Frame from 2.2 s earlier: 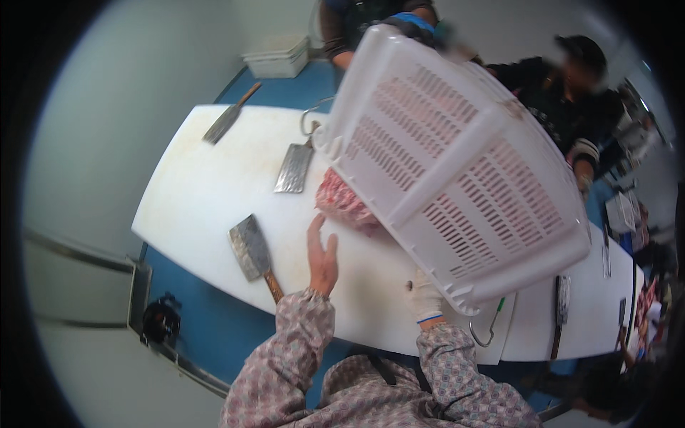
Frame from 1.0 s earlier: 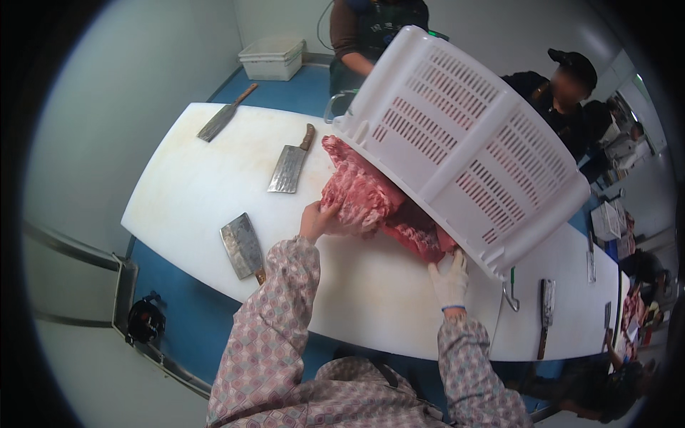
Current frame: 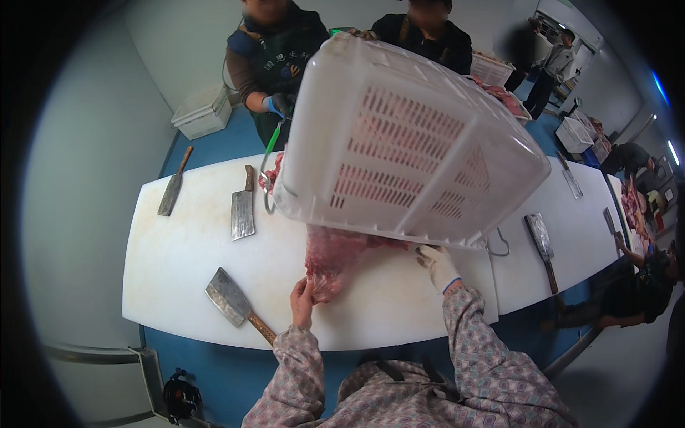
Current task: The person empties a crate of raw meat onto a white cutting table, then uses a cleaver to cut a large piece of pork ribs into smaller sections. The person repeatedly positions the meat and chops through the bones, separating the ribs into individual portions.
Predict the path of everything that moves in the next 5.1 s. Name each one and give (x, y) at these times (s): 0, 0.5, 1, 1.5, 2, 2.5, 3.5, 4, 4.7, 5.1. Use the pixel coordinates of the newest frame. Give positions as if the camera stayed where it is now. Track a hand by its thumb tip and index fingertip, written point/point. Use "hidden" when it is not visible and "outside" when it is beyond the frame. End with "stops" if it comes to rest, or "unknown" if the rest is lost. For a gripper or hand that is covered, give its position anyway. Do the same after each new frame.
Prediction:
white plastic crate: (407, 144) (407, 144) (437, 173) (429, 163) (433, 167) (464, 171) (544, 108) (557, 125) stops
broad pork rib slab: hidden hidden hidden hidden hidden hidden (454, 151) (455, 151) (491, 195) (495, 207)
tapered piece of pork: (332, 259) (326, 236) stops
left hand: (309, 279)/(312, 276) (266, 245)/(276, 233) (300, 227)/(306, 213) (279, 232)/(288, 226) (293, 239)/(285, 226) (380, 216)/(356, 193) (609, 204)/(610, 182) (406, 157)/(389, 148) (469, 293)/(466, 284) (431, 319)/(429, 305)
right hand: (424, 247)/(423, 243) (460, 265)/(456, 263) (504, 266)/(502, 265) (457, 315)/(461, 299) (455, 314)/(459, 298) (458, 311)/(461, 296) (431, 191)/(445, 155) (442, 194)/(453, 157) (472, 247)/(475, 225) (493, 305)/(495, 286)

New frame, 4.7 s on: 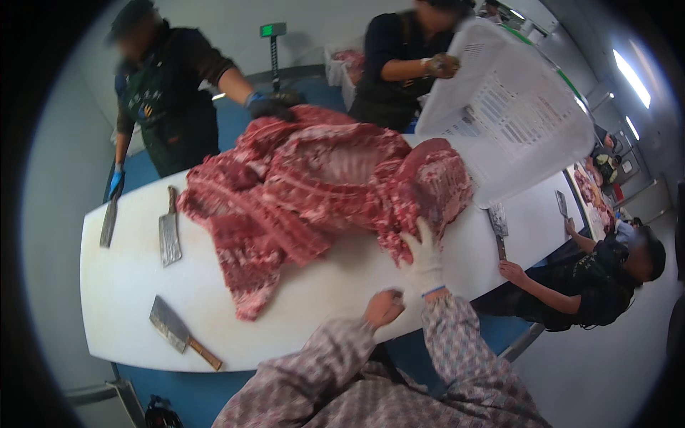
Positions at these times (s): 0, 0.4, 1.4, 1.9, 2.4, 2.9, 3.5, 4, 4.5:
large dark-handled cleaver: (498, 223) (498, 223) (498, 223) (506, 205) (507, 207) (510, 208) (528, 244) (524, 251) (519, 282)
broad pork rib slab: (423, 195) (427, 208) (431, 198) (427, 198) (461, 193) (491, 192) (495, 220) (488, 219) (566, 196)
left hand: (403, 303)/(400, 292) (370, 327)/(365, 312) (379, 225)/(363, 217) (387, 210)/(370, 205) (412, 201)/(399, 197) (485, 227)/(470, 220) (506, 266)/(508, 259) (481, 270)/(482, 261) (452, 265)/(440, 256)
right hand: (401, 256)/(402, 233) (432, 310)/(434, 290) (497, 275)/(496, 268) (495, 244)/(499, 239) (487, 246)/(493, 239) (490, 245)/(492, 235) (504, 283)/(505, 277) (501, 299)/(503, 292) (499, 335)/(504, 330)

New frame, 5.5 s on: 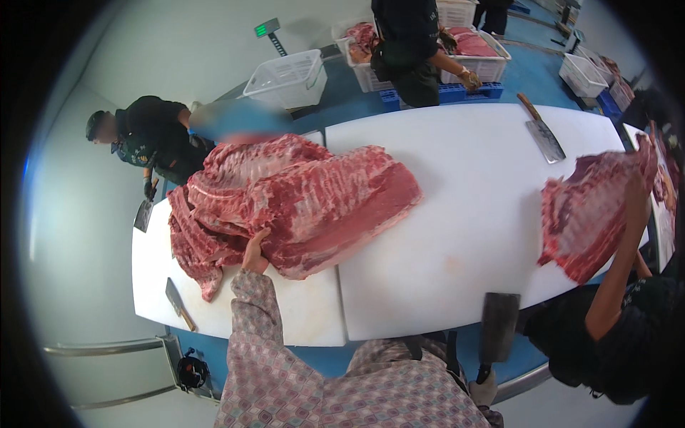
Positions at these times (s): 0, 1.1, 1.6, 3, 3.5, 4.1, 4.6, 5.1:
large dark-handled cleaver: (498, 328) (489, 255) (511, 250) (526, 240) (485, 200) (524, 228) (494, 298) (470, 296)
large pork rib slab with backbone: (326, 209) (334, 213) (466, 261) (447, 239) (412, 238) (414, 243) stops
left hand: (267, 229)/(271, 224) (281, 233)/(270, 216) (449, 325)/(459, 314) (416, 249)/(413, 245) (380, 262)/(377, 257) (376, 263)/(368, 260) (381, 263)/(376, 263) (394, 296)/(384, 282)
right hand: (474, 380)/(485, 374) (485, 312)/(491, 304) (502, 305)/(507, 298) (495, 286)/(500, 282) (470, 266)/(479, 258) (514, 322)/(512, 311) (488, 341)/(490, 350) (473, 341)/(477, 349)

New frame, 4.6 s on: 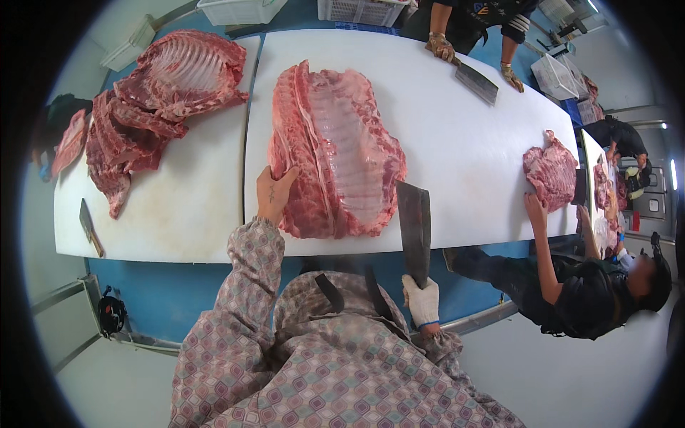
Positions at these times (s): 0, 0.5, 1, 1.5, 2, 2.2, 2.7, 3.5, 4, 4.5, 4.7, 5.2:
large dark-handled cleaver: (414, 228) (387, 223) (393, 231) (572, 274) (424, 178) (404, 204) (400, 238) (384, 324) (363, 354) (380, 323) (397, 288) (390, 288)
left hand: (294, 168)/(289, 170) (303, 207)/(294, 193) (307, 212)/(297, 197) (308, 213)/(297, 200) (304, 211)/(294, 198) (304, 212)/(294, 198) (305, 211)/(294, 198) (292, 277)/(292, 272) (308, 310)/(306, 304) (311, 316)/(308, 310) (298, 312)/(297, 306) (288, 300)/(288, 295)
right hand: (405, 274)/(407, 285) (388, 274)/(392, 284) (387, 279)/(389, 289) (421, 232)/(427, 247) (402, 244)/(404, 257) (396, 261)/(399, 273) (394, 290)/(396, 299) (376, 357)/(376, 359) (347, 376)/(345, 379) (373, 356)/(370, 360) (382, 322)/(387, 324) (381, 322)/(381, 330)

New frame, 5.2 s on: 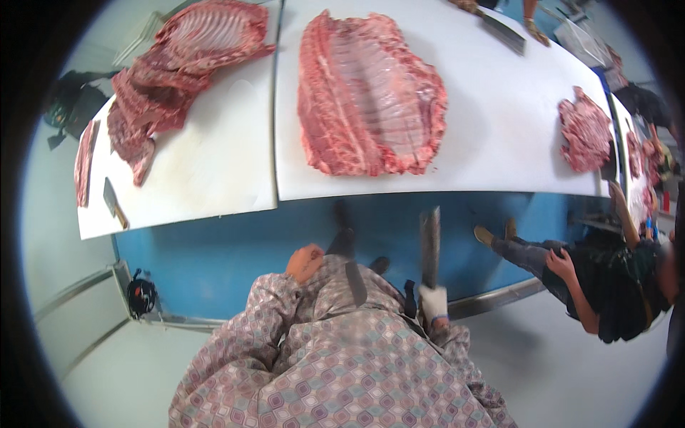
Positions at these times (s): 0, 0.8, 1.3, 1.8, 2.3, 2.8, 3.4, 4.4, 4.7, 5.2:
large dark-handled cleaver: (430, 244) (435, 206) (450, 103) (438, 110) (438, 119) (420, 113) (427, 152) (459, 138) (623, 71) (475, 91)
large pork rib slab with backbone: (369, 96) (369, 96) (357, 94) (362, 87) (360, 82) (350, 85) (365, 94) (363, 91) stops
left hand: (320, 259)/(320, 253) (294, 219)/(293, 211) (326, 174)/(317, 164) (317, 183)/(310, 172) (276, 200)/(270, 190) (297, 169)/(283, 152) (323, 130)/(321, 133) (337, 126)/(324, 125) stops
right hand: (420, 282)/(420, 291) (430, 259)/(433, 269) (444, 161)/(454, 163) (431, 159)/(444, 155) (429, 163)/(444, 154) (420, 165)/(433, 169) (425, 209)/(426, 217) (454, 203)/(455, 218) unknown

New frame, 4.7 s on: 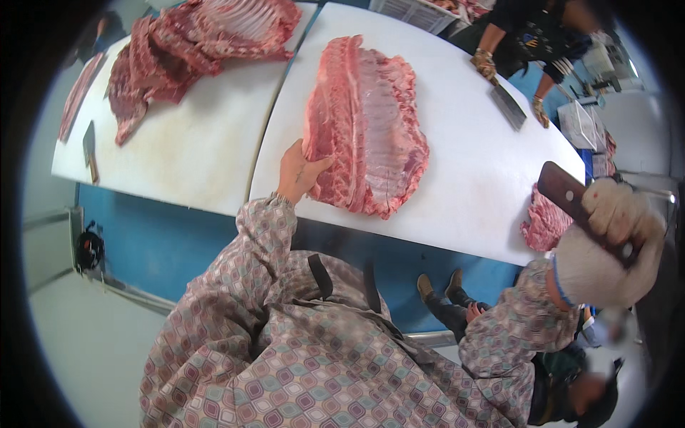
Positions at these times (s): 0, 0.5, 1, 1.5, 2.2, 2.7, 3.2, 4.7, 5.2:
large dark-handled cleaver: (599, 225) (465, 166) (413, 179) (406, 180) (645, 143) (484, 69) (408, 126) (402, 59) (445, 31)
large pork rib slab with backbone: (364, 128) (364, 127) (359, 127) (355, 129) (352, 132) (343, 133) (335, 134) (336, 140) (332, 144)
left hand: (330, 160)/(320, 149) (329, 161)/(320, 151) (326, 165)/(315, 153) (316, 162)/(308, 151) (316, 170)/(309, 157) (305, 172)/(298, 163) (302, 185)/(295, 170) (297, 196)/(290, 178) (293, 199)/(286, 192)
right hand: (616, 214)/(592, 230) (437, 232)/(435, 244) (400, 224)/(403, 229) (397, 238)/(400, 243) (556, 104)/(532, 117) (447, 149)/(446, 164) (395, 180)/(396, 189) (403, 122)/(405, 132) (405, 80)/(408, 87)

